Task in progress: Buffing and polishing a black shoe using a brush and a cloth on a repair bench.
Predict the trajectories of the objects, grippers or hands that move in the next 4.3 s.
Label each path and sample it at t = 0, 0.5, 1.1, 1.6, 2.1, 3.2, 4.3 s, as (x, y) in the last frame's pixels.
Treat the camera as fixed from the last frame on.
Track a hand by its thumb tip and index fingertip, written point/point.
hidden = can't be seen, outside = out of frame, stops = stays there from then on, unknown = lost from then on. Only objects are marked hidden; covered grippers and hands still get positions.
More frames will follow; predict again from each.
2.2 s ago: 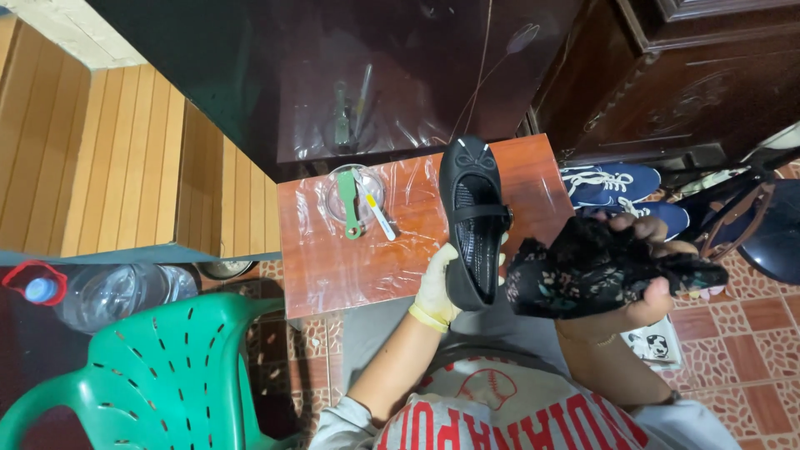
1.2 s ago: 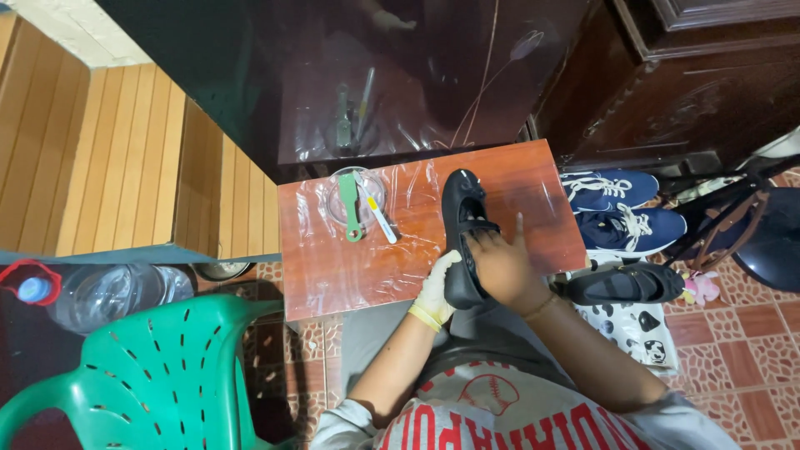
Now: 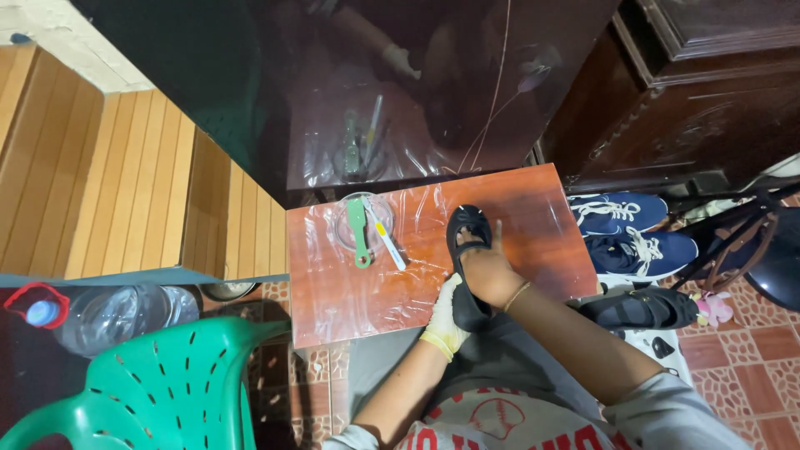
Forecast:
left hand: (471, 272)/(484, 278) (470, 272)/(486, 280) (466, 268)/(489, 272) (462, 270)/(481, 271) (460, 273)/(483, 273) (469, 277)/(480, 274) (459, 265)/(476, 261)
right hand: (468, 265)/(461, 238) (493, 253)/(484, 249) (443, 252)/(484, 266) (436, 282)/(471, 260) (451, 276)/(472, 250) (483, 271)/(470, 258) (465, 258)/(455, 235)

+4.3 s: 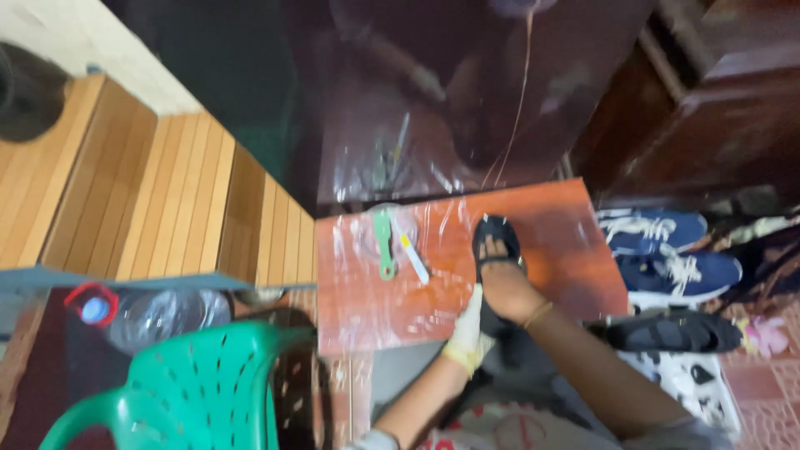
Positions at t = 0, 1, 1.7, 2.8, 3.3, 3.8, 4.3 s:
dark floral cloth: hidden hidden hidden (501, 248) (498, 254) (495, 259) (499, 282)
left hand: (479, 281)/(497, 278) (483, 280)/(488, 288) (491, 285)/(481, 280) stops
right hand: (486, 274)/(476, 251) (490, 271)/(487, 261) (482, 261)/(483, 261) (494, 282)/(491, 270) (487, 269)/(487, 262) (495, 304)/(492, 285) (504, 298)/(494, 277)

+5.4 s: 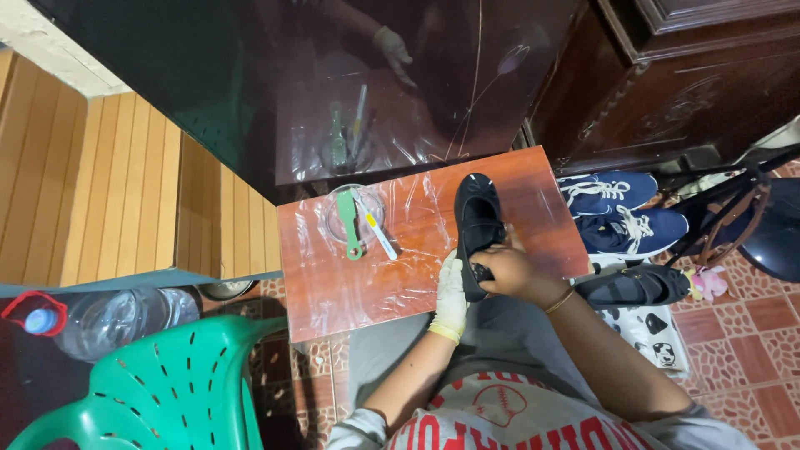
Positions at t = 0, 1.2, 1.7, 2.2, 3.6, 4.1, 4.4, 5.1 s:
black Mary Jane shoe: (479, 235) (465, 226) (478, 230) (487, 238) (476, 237) (481, 236) (481, 228) (477, 243)
dark floral cloth: (480, 269) (549, 236) (474, 267) (508, 227) (489, 227) (489, 215) (455, 276) (487, 209)
left hand: (458, 256)/(457, 246) (443, 254)/(446, 244) (477, 281)/(438, 235) (478, 274)/(456, 242) (483, 288)/(435, 235) (484, 289)/(447, 237) (480, 289)/(434, 238) (480, 291)/(446, 244)
right hand: (476, 284)/(468, 260) (549, 232)/(557, 210) (487, 275)/(490, 249) (510, 236)/(512, 222) (478, 236)/(477, 222) (482, 229)/(479, 214) (453, 280)/(449, 269) (477, 213)/(477, 201)

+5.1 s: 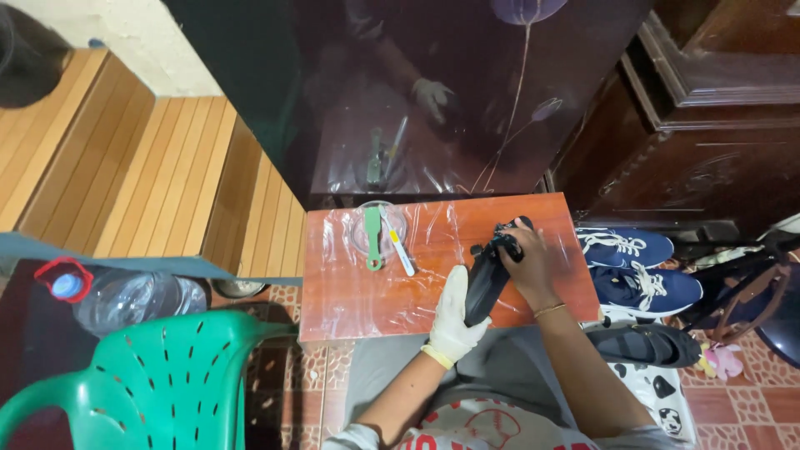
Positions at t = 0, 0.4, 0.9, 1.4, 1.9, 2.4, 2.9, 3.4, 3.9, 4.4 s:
black Mary Jane shoe: (492, 273) (497, 267) (487, 259) (489, 258) (490, 264) (490, 263) (490, 252) (509, 236) (493, 234) (500, 259)
dark floral cloth: (506, 244) (484, 278) (504, 245) (536, 277) (506, 243) (507, 260) (455, 327) (555, 281) (524, 279) (566, 253)
left hand: (489, 320)/(464, 268) (489, 323)/(470, 268) (492, 316)/(463, 262) (490, 312)/(455, 252) (486, 319)/(463, 262) (490, 318)/(466, 260) (457, 278)/(474, 267) (468, 269)/(480, 260) (499, 287)/(467, 234) (483, 288)/(489, 284)
right hand: (496, 246)/(497, 234) (482, 284)/(479, 266) (493, 246)/(501, 228) (533, 265)/(552, 251) (501, 253)/(497, 234) (502, 264)/(503, 246) (454, 337)/(443, 319) (555, 275)/(576, 266) (497, 287)/(535, 269) (530, 253)/(548, 257)

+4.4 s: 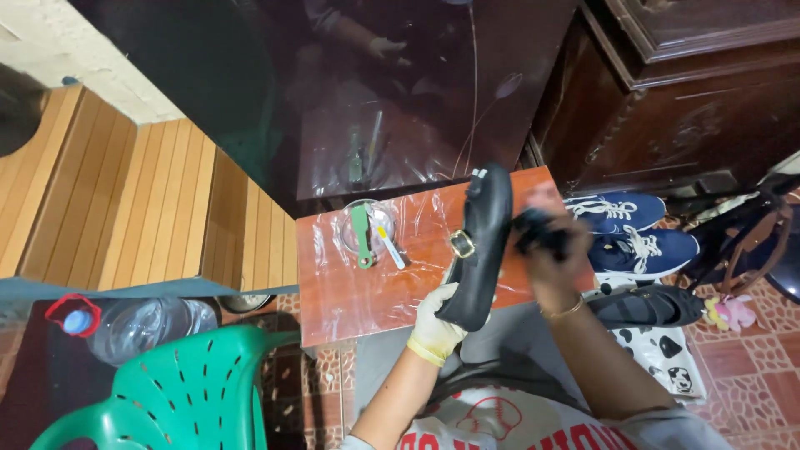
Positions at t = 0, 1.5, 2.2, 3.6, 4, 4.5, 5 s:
black Mary Jane shoe: (480, 246) (465, 247) (473, 245) (466, 244) stops
dark floral cloth: (541, 233) (483, 243) (487, 254) (472, 285) (457, 287) (453, 281) (457, 261)
left hand: (467, 277)/(473, 272) (463, 279)/(441, 249) (484, 303)/(452, 252) (480, 298)/(439, 256) stops
right hand: (506, 236)/(523, 239) (487, 251)/(482, 246) (496, 289)/(474, 258) (469, 294)/(463, 286) (456, 286)/(457, 287) (453, 273)/(451, 272) (463, 264)/(458, 245)

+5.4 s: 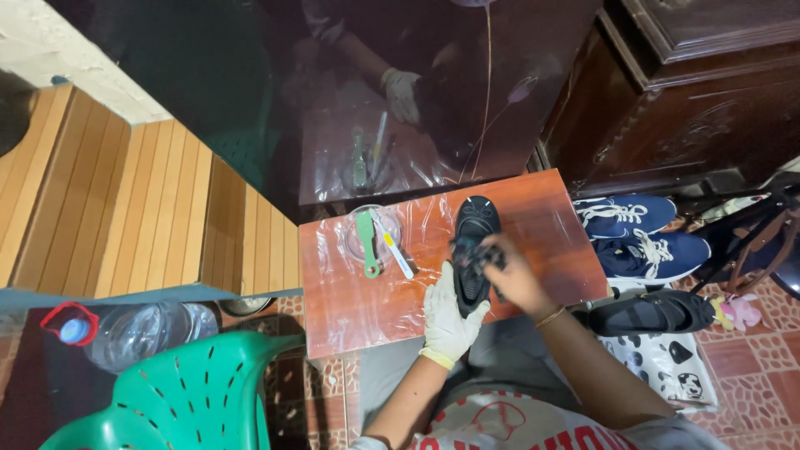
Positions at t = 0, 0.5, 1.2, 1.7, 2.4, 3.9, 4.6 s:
black Mary Jane shoe: (474, 254) (476, 250) (476, 253) (473, 249) (489, 262) (499, 258) (488, 244)
dark floral cloth: (478, 260) (495, 224) (495, 204) (498, 298) (493, 201) (525, 205) (514, 279)
left hand: (488, 302)/(448, 265) (490, 301)/(446, 259) (491, 302)/(447, 258) (482, 304)/(450, 257) (476, 313)/(496, 290) (487, 301)/(471, 266) (462, 268)/(508, 299)
right hand: (483, 265)/(479, 244) (485, 229)/(485, 221) (494, 204)/(500, 192) (507, 274)/(518, 263) (495, 206)/(499, 198) (524, 212)/(529, 207) (505, 267)/(507, 269)

